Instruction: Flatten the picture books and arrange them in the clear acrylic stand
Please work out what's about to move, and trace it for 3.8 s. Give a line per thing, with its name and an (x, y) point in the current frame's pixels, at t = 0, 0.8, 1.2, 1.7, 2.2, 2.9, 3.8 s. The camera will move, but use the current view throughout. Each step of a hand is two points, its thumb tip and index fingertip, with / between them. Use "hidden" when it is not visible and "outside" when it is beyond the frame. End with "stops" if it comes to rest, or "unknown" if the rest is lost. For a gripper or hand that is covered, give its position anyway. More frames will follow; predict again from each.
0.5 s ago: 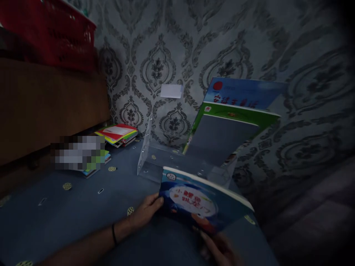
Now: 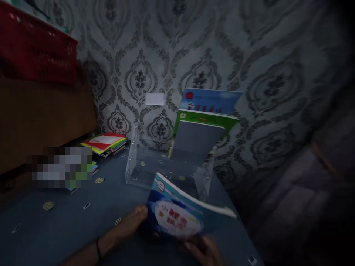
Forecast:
blue picture book with a carp on the cover: (179, 217) (173, 204) (194, 158) (204, 123) (200, 126) (196, 126) (190, 137)
left hand: (147, 209)/(157, 223) (152, 216)/(155, 213) (168, 169)/(167, 168) (178, 136)/(177, 135) (178, 141)/(173, 141) (177, 142)/(173, 141) unknown

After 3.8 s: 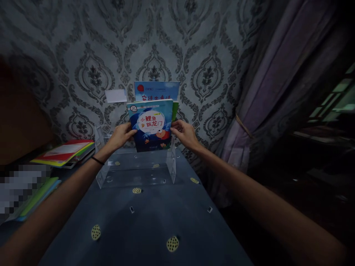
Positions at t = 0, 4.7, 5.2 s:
right hand: (171, 128)/(170, 127) (171, 137)/(171, 128) (171, 139)/(170, 128)

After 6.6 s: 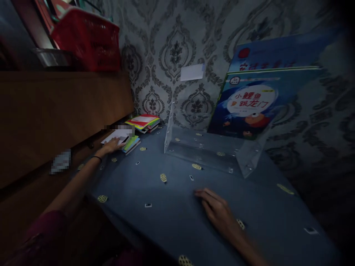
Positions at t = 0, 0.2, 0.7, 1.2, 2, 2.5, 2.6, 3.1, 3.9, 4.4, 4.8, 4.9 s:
thin white booklet: (118, 137) (116, 138) (118, 147) (152, 194) (166, 194) (165, 186) (164, 187) (166, 185) (161, 186) (157, 184) (154, 184) (154, 182)
left hand: (124, 144)/(120, 139) (121, 153)/(120, 141) (123, 157)/(127, 154) (172, 188)/(171, 186) (163, 175)/(167, 169) (158, 172)/(162, 171) (157, 172)/(162, 171) (159, 172)/(160, 171) (155, 173)/(157, 168) (155, 173)/(156, 169) stops
right hand: (202, 196)/(192, 196) (203, 203)/(193, 202) (202, 203)/(192, 201) (201, 199)/(192, 198) (164, 188)/(164, 176) (162, 181)/(161, 171) (165, 182)/(165, 172) (190, 193)/(188, 182) (190, 193)/(189, 183) (153, 192)/(149, 185) (161, 204)/(151, 195) (169, 207)/(158, 198)

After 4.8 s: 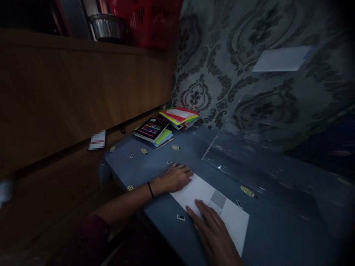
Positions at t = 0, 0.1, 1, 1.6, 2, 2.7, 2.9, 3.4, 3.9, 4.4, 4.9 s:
thin white booklet: (211, 209) (209, 206) (215, 227) (215, 236) (204, 243) (220, 211) (206, 197) (201, 198) (201, 197) (235, 222) (226, 220)
left hand: (191, 181)/(191, 177) (191, 181)/(191, 177) (188, 211)/(182, 208) (192, 213)/(184, 206) (170, 254)/(191, 225) (207, 178)/(204, 168) (197, 167)/(196, 160) (215, 205)/(226, 205) (188, 177)/(192, 175) (204, 230)/(196, 230) (205, 186)/(211, 186)
right hand: (198, 223)/(187, 207) (208, 231)/(195, 214) (212, 208)/(212, 193) outside/(253, 249) outside (272, 249)/(265, 260) (251, 215)/(250, 231) (224, 211)/(222, 194) (207, 202)/(206, 188) (223, 205)/(210, 185) (219, 199)/(213, 185)

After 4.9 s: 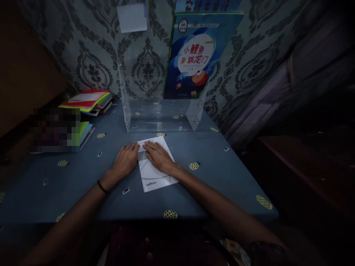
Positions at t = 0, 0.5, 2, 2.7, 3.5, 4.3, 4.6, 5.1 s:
thin white booklet: (156, 163) (158, 163) (158, 166) (161, 167) (166, 149) (194, 75) (191, 83) (191, 90)
left hand: (135, 152)/(140, 149) (144, 152)/(145, 149) (143, 149)/(142, 139) (158, 164)/(159, 162) (154, 153)/(153, 153) (174, 88)/(177, 86) (172, 92)/(170, 93) (173, 98)/(170, 101)
right hand: (148, 154)/(142, 147) (166, 146)/(160, 140) (165, 165)/(162, 155) (168, 163)/(167, 149) (183, 151)/(176, 157) (207, 83)/(210, 87) (205, 88)/(205, 91) (208, 90)/(209, 84)

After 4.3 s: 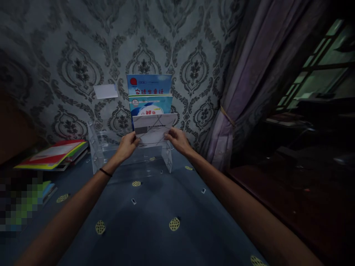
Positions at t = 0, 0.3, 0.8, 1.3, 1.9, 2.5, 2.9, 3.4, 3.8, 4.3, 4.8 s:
thin white booklet: (153, 129) (153, 134) (155, 138) (154, 137) (153, 136) (152, 137) (153, 138) (156, 143) (156, 150) (154, 151) (154, 151)
black book with a colourful cover: (7, 196) (7, 196) (7, 196) (7, 196) (7, 196) (7, 196) (7, 196) (7, 196) (7, 196) outside outside
left hand: (139, 139)/(142, 137) (139, 141)/(139, 141) (141, 145)/(140, 148) (140, 144)/(138, 147) (140, 144)/(139, 148) (138, 144)/(135, 146) (138, 145)/(135, 147) (140, 148)/(137, 147) (127, 160)/(131, 156) (25, 209)/(7, 200) outside/(15, 221)
right hand: (164, 134)/(167, 137) (165, 137)/(166, 139) (168, 138)/(168, 133) (169, 139)/(167, 135) (169, 140)/(167, 136) (170, 144)/(166, 141) (170, 143)/(165, 141) (170, 145)/(169, 143) (169, 156)/(170, 152) (143, 200)/(141, 200) (125, 214)/(121, 216)

